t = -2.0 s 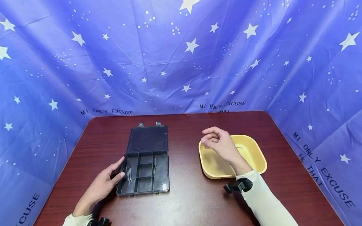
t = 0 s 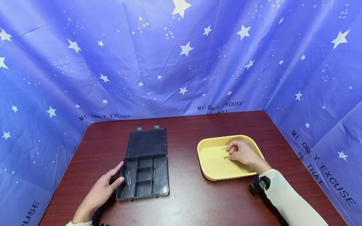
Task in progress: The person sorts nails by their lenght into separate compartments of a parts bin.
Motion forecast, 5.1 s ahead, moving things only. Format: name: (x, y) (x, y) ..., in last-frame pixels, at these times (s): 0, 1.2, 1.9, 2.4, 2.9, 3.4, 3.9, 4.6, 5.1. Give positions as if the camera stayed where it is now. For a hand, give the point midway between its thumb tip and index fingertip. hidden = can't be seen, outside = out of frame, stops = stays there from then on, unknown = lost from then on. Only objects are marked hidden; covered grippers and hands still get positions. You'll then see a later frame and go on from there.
short nail: hidden hidden hidden (221, 139) (216, 130) (212, 129) (196, 133) (163, 157) (157, 172)
right hand: (231, 156) (229, 153) (228, 147) (223, 138) (219, 128) (215, 127) (198, 132) (164, 156) (163, 164)

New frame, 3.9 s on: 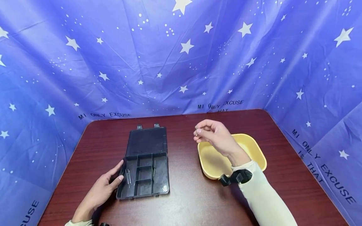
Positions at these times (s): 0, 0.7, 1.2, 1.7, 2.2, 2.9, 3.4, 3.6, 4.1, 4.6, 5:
short nail: (197, 132) (163, 156) (157, 172) stops
right hand: (199, 131) (164, 156) (163, 163) (172, 158) (191, 152) (226, 147) (231, 150) (228, 152) (228, 156) (229, 152) (230, 146)

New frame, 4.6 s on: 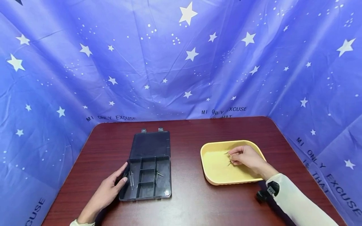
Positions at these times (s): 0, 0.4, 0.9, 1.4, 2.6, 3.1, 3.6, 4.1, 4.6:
short nail: (230, 157) (231, 153) (224, 142) (218, 127) (191, 137) (166, 155) (161, 165) (161, 170) (161, 170)
right hand: (232, 157) (233, 151) (226, 144) (221, 128) (192, 140) (168, 159) (164, 167) (169, 162) (187, 153)

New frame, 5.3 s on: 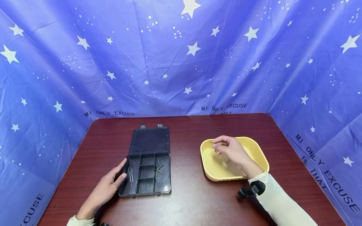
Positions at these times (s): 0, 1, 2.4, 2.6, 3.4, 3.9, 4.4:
short nail: (227, 150) (227, 150) (229, 150) (229, 149) (226, 146) (220, 134) (211, 125)
right hand: (216, 145) (230, 150) (231, 152) (231, 151) (227, 145) (222, 134) (214, 126)

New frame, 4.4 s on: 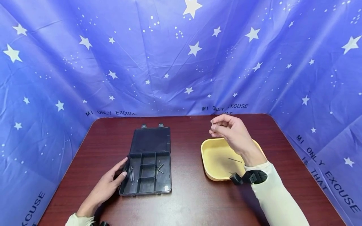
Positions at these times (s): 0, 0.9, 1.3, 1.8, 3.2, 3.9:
short nail: (212, 124) (195, 130) (177, 144) (165, 156) (166, 179) (166, 179)
right hand: (215, 126) (197, 132) (179, 146) (167, 158) (198, 152) (230, 154)

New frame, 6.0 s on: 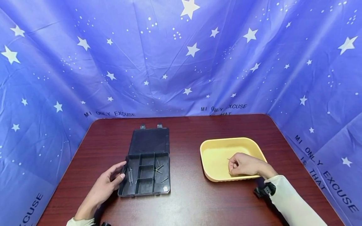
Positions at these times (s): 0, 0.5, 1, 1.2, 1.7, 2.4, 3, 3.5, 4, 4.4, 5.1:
long nail: (231, 173) (228, 167) (229, 157) (228, 153) (220, 139) (216, 128) (196, 133) (159, 148) (136, 164) (131, 171) (129, 171)
right hand: (236, 175) (232, 169) (231, 158) (230, 153) (222, 139) (218, 128) (198, 133) (158, 147) (136, 163) (133, 169) (152, 160)

